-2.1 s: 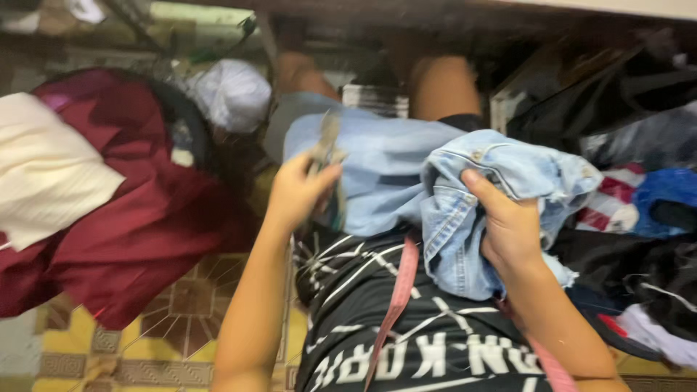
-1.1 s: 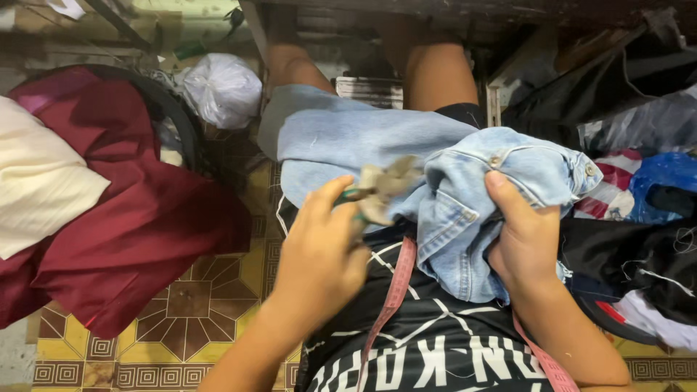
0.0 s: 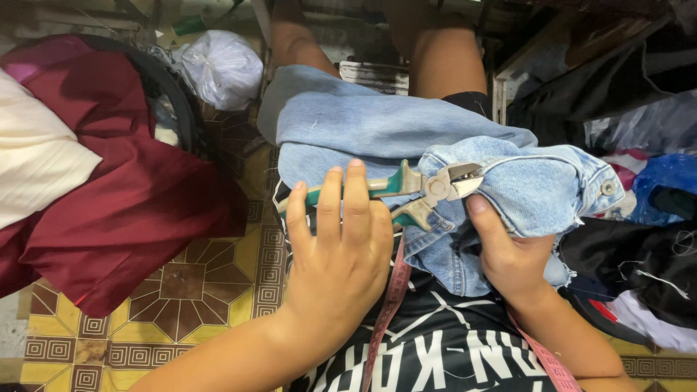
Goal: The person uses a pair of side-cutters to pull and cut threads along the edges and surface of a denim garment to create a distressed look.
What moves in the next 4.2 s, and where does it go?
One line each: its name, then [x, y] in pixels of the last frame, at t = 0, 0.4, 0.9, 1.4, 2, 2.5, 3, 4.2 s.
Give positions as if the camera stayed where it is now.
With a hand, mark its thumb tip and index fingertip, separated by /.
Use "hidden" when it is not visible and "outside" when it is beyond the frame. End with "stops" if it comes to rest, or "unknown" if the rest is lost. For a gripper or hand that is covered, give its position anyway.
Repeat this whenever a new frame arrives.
side-cutters with teal and beige handles: [389, 199] [385, 203] [380, 207] [396, 214] [407, 218] [395, 195] [381, 196] [392, 254]
left hand: [375, 219]/[371, 209] [367, 221]/[369, 214] [364, 223]/[362, 211] [374, 224]/[372, 231] [408, 269]/[427, 224] [380, 194]/[384, 212] [370, 205]/[376, 203] [387, 311]/[383, 301]
right hand: [477, 201]/[488, 179] [478, 208]/[497, 182] [470, 209]/[478, 190] [490, 211]/[499, 187] [495, 186]/[511, 163] [495, 201]/[510, 177] [473, 206]/[483, 182] [498, 194]/[522, 173]

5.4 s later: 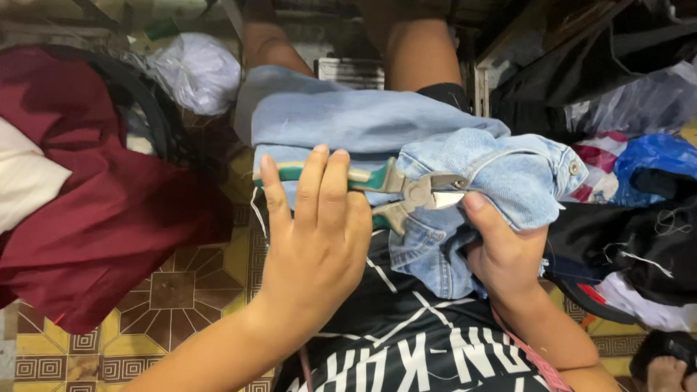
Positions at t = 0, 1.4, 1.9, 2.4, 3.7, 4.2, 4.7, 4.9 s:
side-cutters with teal and beige handles: [366, 192] [366, 193] [370, 197] [378, 201] [414, 181] [421, 172] [424, 165] [427, 170]
light blue denim jeans: [427, 163] [426, 162] [426, 162] [426, 162] [421, 135] [423, 133] [420, 128] [423, 126]
left hand: [346, 205]/[350, 212] [359, 194]/[353, 208] [364, 204]/[357, 212] [355, 205]/[369, 168] [404, 221]/[397, 177] [415, 213]/[406, 168] [376, 216]/[356, 171] [400, 223]/[371, 163]
right hand: [474, 195]/[485, 175] [462, 196]/[473, 175] [466, 196]/[477, 175] [475, 203]/[489, 185] [435, 221]/[455, 169] [409, 176]/[389, 148] [426, 170]/[419, 150] [430, 168]/[425, 153]

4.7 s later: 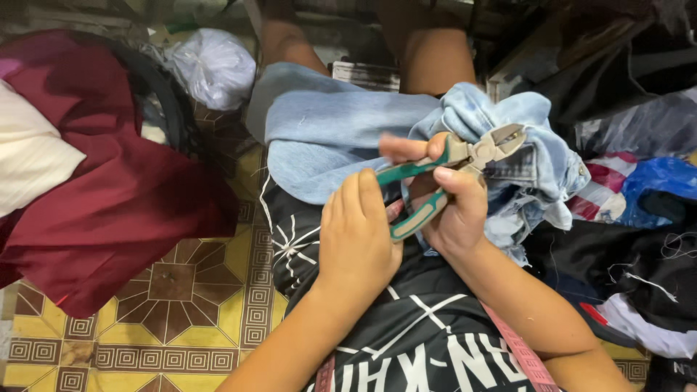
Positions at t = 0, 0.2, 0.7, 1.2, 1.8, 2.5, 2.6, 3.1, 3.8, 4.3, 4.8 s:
side-cutters with teal and beige handles: [438, 172] [440, 177] [438, 170] [422, 145] [415, 138] [428, 136] [421, 137] [402, 117] [388, 133] [388, 149] [445, 109]
light blue denim jeans: [436, 136] [438, 134] [440, 136] [424, 133] [427, 131] [439, 131] [435, 130] [431, 118] [432, 140] [438, 142] [454, 147]
left hand: [385, 220]/[370, 174] [408, 229]/[385, 167] [401, 220]/[385, 169] [412, 196]/[384, 156] [405, 183]/[378, 153] [393, 185]/[382, 145] [403, 189]/[380, 151] [396, 172]/[378, 135] [385, 186]/[363, 165] [391, 188]/[369, 156] [475, 176]/[450, 137]
right hand: [440, 177]/[434, 157] [443, 176]/[438, 161] [426, 157]/[413, 170] [403, 137]/[410, 150] [394, 126]/[378, 139] [436, 114]/[406, 130] [419, 114]/[407, 137] [380, 111]/[392, 125] [548, 134]/[560, 116] [485, 145]/[518, 94] [487, 181]/[503, 174]

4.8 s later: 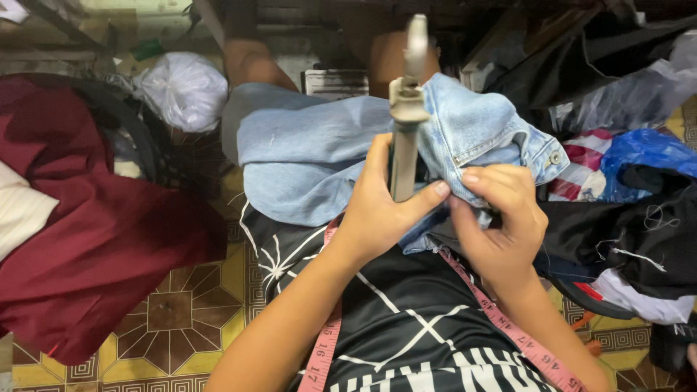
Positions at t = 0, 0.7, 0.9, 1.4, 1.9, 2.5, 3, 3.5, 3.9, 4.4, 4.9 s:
side-cutters with teal and beige handles: [406, 122] [352, 124] [352, 124] [357, 121] [353, 121] [427, 183] [404, 56] [344, 219] [324, 236] [314, 252] [305, 247]
light blue denim jeans: [425, 152] [426, 167] [424, 166] [424, 167] [422, 176] [396, 168] [405, 180] [392, 171] [386, 173] [382, 171] [383, 166]
left hand: [443, 185]/[415, 147] [424, 201]/[410, 152] [422, 199]/[410, 154] [423, 200]/[408, 160] [421, 216]/[408, 178] [452, 242]/[389, 171] [387, 143]/[375, 97] [343, 263]/[309, 185] [337, 290]/[333, 281] [307, 262]/[302, 282] [287, 260]/[283, 242]
right hand: [456, 188]/[469, 181] [462, 197]/[502, 169] [460, 200]/[494, 181] [462, 203]/[489, 173] [446, 242]/[468, 207] [429, 193]/[436, 191] [437, 219]/[451, 215] [441, 153]/[417, 158] [427, 182]/[438, 181] [438, 193]/[426, 201] [437, 192]/[423, 193]

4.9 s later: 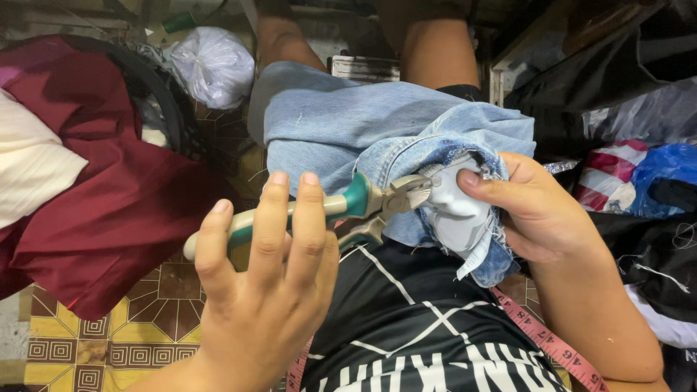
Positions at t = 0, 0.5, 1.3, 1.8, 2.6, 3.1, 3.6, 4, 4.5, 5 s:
side-cutters with teal and beige handles: [332, 218] [330, 218] [334, 213] [338, 236] [333, 224] [344, 246] [338, 259] [340, 259] [346, 247] [352, 245]
left hand: [314, 228]/[311, 211] [329, 225]/[321, 183] [327, 219]/[316, 209] [322, 266]/[314, 256] [317, 225]/[316, 238] [331, 276]/[333, 260] [343, 283]/[353, 274] [346, 285]/[350, 272] [337, 255]/[337, 269] [346, 252]/[355, 215]
right hand: [466, 180]/[450, 181] [455, 180]/[446, 182] [433, 198]/[451, 215] [426, 213]/[443, 227] [422, 215]/[434, 224] [432, 223]/[409, 203] [419, 228]/[404, 235] [426, 232]/[411, 234] [435, 216]/[427, 224] [435, 225]/[442, 230]

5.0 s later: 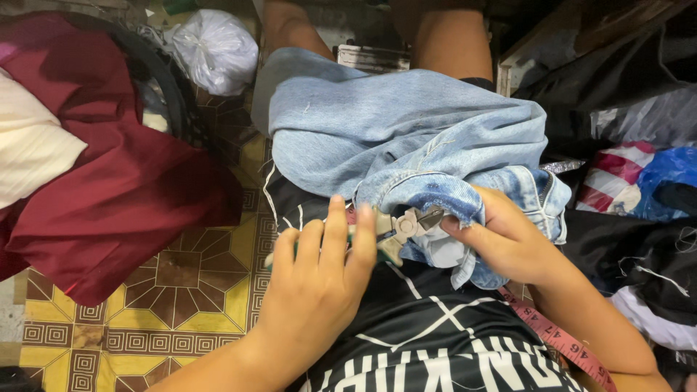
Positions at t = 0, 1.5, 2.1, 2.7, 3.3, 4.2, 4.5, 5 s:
side-cutters with teal and beige handles: [362, 240] [351, 247] [338, 273] [380, 271] [423, 303] [361, 248] [345, 259] [391, 220]
light blue denim jeans: [419, 156] [416, 155] [421, 158] [434, 170] [441, 174] stops
left hand: [355, 246]/[366, 209] [339, 279]/[372, 241] [327, 305]/[348, 227] [402, 284]/[407, 242] [424, 296]/[424, 272] [382, 262]/[397, 223] [369, 275]/[376, 267] [380, 199]/[392, 181]
right hand: [444, 221]/[451, 227] [430, 224]/[413, 218] [444, 217]/[434, 219] [471, 253]/[464, 247] [496, 241]/[495, 242] [499, 266]/[494, 240] [506, 251]/[496, 238] [494, 254]/[499, 242]

